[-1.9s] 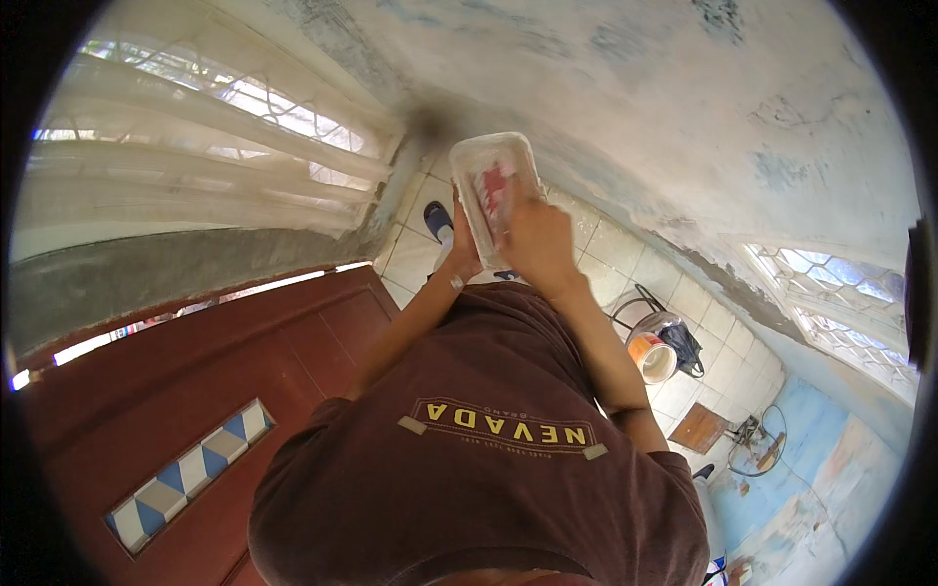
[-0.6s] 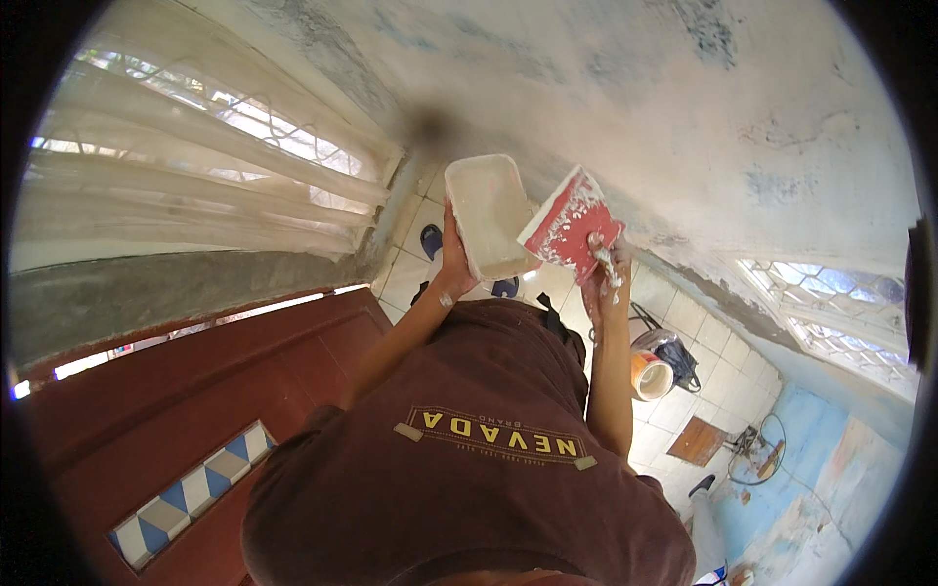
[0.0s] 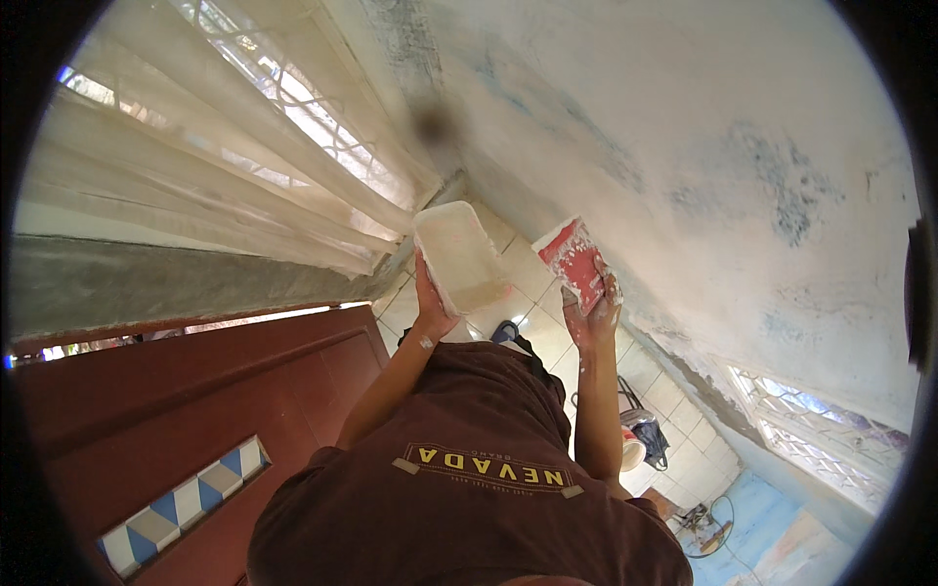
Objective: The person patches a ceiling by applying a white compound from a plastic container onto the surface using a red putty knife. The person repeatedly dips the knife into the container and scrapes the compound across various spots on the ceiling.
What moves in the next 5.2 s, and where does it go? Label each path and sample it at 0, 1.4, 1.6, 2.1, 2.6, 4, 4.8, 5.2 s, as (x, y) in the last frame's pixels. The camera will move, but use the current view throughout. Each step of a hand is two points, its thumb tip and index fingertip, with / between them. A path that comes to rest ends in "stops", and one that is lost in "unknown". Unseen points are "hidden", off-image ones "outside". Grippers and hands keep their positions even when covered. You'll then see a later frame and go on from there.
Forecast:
rectangular plastic container of white compound: (460, 258) (428, 156) (426, 160) (422, 161) (421, 167) (415, 175) (431, 194) (439, 190)
red putty knife: (573, 261) (487, 52) (481, 75) (484, 70) (547, 32) (509, 114) (616, 93) (635, 161)
left hand: (420, 246)/(465, 230) (395, 135)/(432, 139) (393, 137)/(427, 142) (390, 140)/(427, 143) (386, 144)/(423, 149) (380, 154)/(416, 156) (397, 173)/(433, 176) (399, 175)/(436, 172)
right hand: (601, 270)/(592, 257) (509, 62)/(496, 58) (492, 75)/(484, 76) (492, 67)/(483, 55) (565, 36)/(544, 14) (525, 109)/(505, 99) (637, 117)/(634, 101) (653, 188)/(642, 166)

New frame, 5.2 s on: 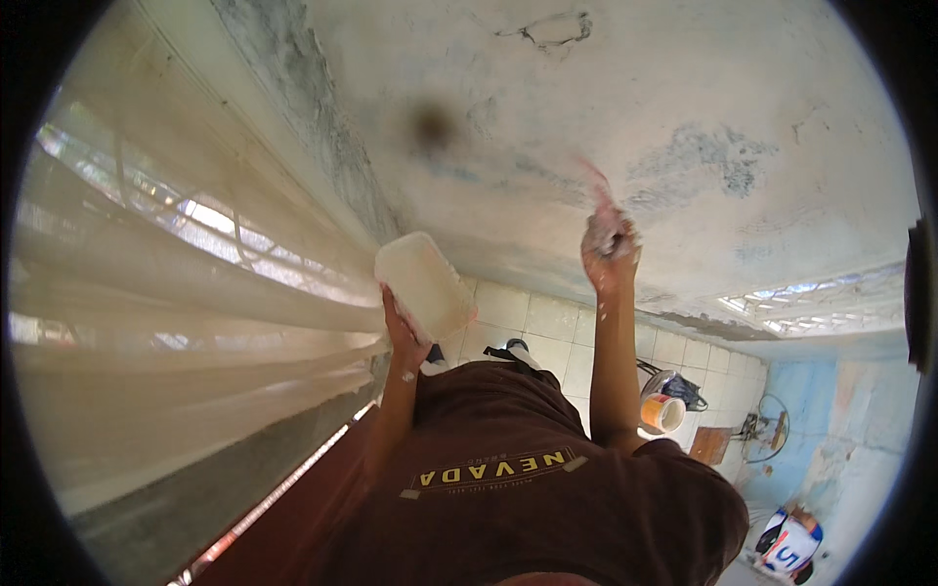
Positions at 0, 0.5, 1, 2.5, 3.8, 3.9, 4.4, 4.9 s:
rectangular plastic container of white compound: (425, 287) (550, 289) (565, 308) (567, 318) (538, 319) (532, 324) (440, 299) (402, 272)
red putty knife: (598, 193) (607, 293) (603, 326) (617, 307) (607, 294) (600, 295) (460, 193) (494, 27)
left hand: (382, 289)/(412, 271) (518, 278)/(553, 265) (544, 316)/(566, 299) (536, 314)/(569, 292) (505, 323)/(532, 288) (504, 339)/(515, 300) (399, 307)/(429, 279) (361, 267)/(398, 250)
right hand: (622, 212)/(605, 195) (615, 292)/(617, 283) (611, 333)/(612, 317) (623, 321)/(621, 295) (627, 309)/(618, 287) (625, 307)/(615, 285) (490, 191)/(476, 191) (534, 45)/(515, 18)

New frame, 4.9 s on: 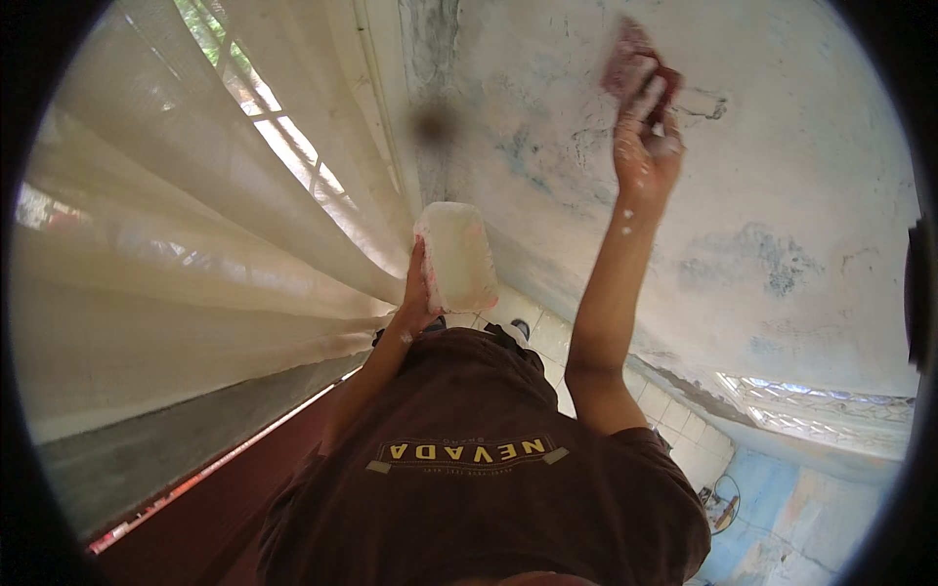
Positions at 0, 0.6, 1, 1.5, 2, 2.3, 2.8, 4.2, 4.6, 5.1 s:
red putty knife: (638, 69) (555, 70) (490, 148) (584, 134) (705, 100) (498, 184) (686, 168) (561, 230) (697, 179) (506, 139)
left hand: (419, 240)/(458, 235) (413, 226)/(450, 226) (418, 221)/(455, 223) (415, 223)/(453, 224) (427, 224)/(461, 227) (418, 227)/(453, 226) (420, 233)/(453, 232) (434, 237)/(466, 237) (442, 235)/(477, 236) (425, 237)/(459, 229)
right hand: (666, 101)/(659, 70) (587, 80)/(567, 57) (490, 147)/(478, 137) (601, 131)/(590, 119) (716, 158)/(700, 105) (498, 183)/(491, 176) (702, 206)/(697, 173) (585, 225)/(580, 214) (709, 219)/(697, 185) (523, 130)/(509, 119)

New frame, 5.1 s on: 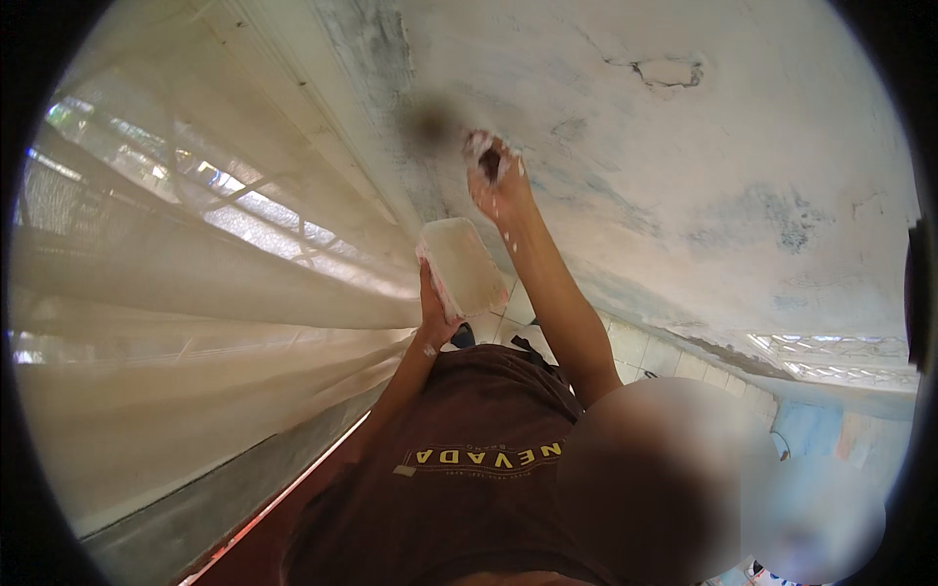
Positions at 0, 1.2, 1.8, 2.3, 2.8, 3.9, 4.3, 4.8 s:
rectangular plastic container of white compound: (462, 268) (449, 268) (455, 266) (456, 268) (462, 269) (460, 264) (465, 262) (494, 262)
red putty knife: (484, 149) (468, 132) (457, 130) (533, 146) (685, 115) (566, 146) (566, 170) (705, 214)
left hand: (426, 263)/(458, 247) (412, 258)/(451, 248) (417, 254)/(456, 244) (416, 256)/(451, 245) (422, 257)/(458, 249) (422, 252)/(458, 244) (429, 250)/(462, 243) (459, 245)/(495, 243)
right hand: (499, 137)/(483, 129) (490, 123)/(478, 118) (489, 123)/(470, 110) (558, 164)/(534, 133) (686, 158)/(671, 116) (594, 161)/(582, 146) (591, 181)/(564, 155) (716, 237)/(705, 210)

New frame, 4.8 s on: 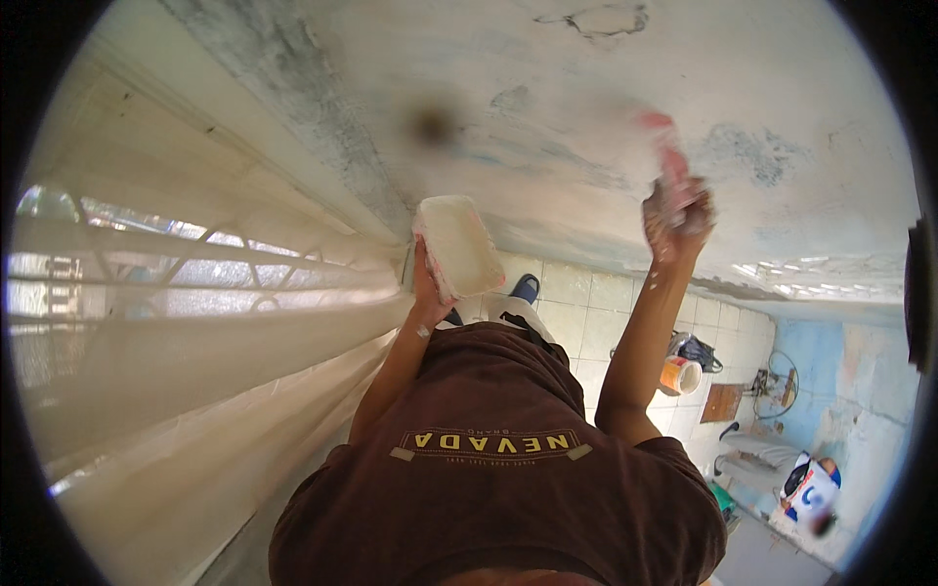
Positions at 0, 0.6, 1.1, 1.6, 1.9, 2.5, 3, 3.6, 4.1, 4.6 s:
rectangular plastic container of white compound: (459, 248) (492, 256) (531, 243) (579, 252) (597, 265) (609, 303) (619, 304) (607, 294) (612, 290) (595, 283)
red putty knife: (670, 161) (574, 238) (564, 232) (632, 257) (626, 281) (649, 295) (644, 304) (670, 288) (643, 290) (639, 295)
left hand: (420, 238)/(456, 227) (456, 237)/(486, 232) (497, 230)/(534, 217) (543, 245)/(576, 229) (570, 267)/(593, 248) (589, 303)/(594, 273) (597, 307)/(601, 270) (578, 303)/(580, 269) (589, 292)/(595, 259) (564, 291)/(579, 258)
right hand: (686, 185)/(669, 157) (588, 239)/(594, 228) (572, 240)/(580, 226) (647, 257)/(648, 249) (638, 280)/(641, 268) (655, 298)/(658, 287) (653, 303)/(654, 288) (676, 290)/(678, 281) (652, 290)/(651, 280) (643, 301)/(640, 284)

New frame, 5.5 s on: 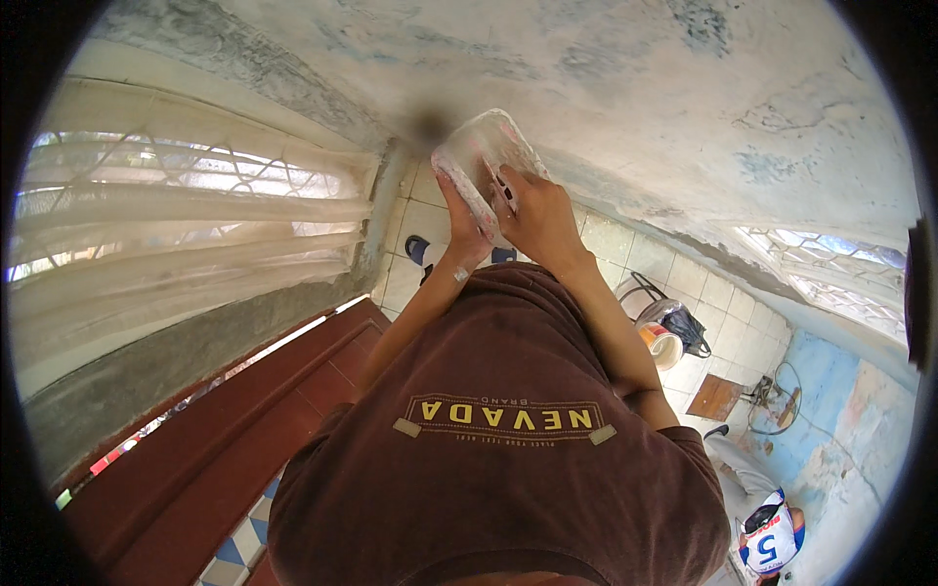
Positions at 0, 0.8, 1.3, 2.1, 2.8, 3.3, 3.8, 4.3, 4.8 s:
rectangular plastic container of white compound: (488, 173) (484, 177) (481, 176) (493, 188) (493, 192) (490, 193) (489, 192) (495, 194) (497, 197)
left hand: (429, 171)/(471, 146) (438, 166)/(484, 143) (432, 162)/(481, 141) (440, 163)/(495, 151) stops
right hand: (503, 187)/(505, 175) (502, 169)/(511, 156) (506, 177)/(507, 160) (501, 175)/(508, 150) (512, 185)/(518, 167) (510, 178)/(514, 178) stops

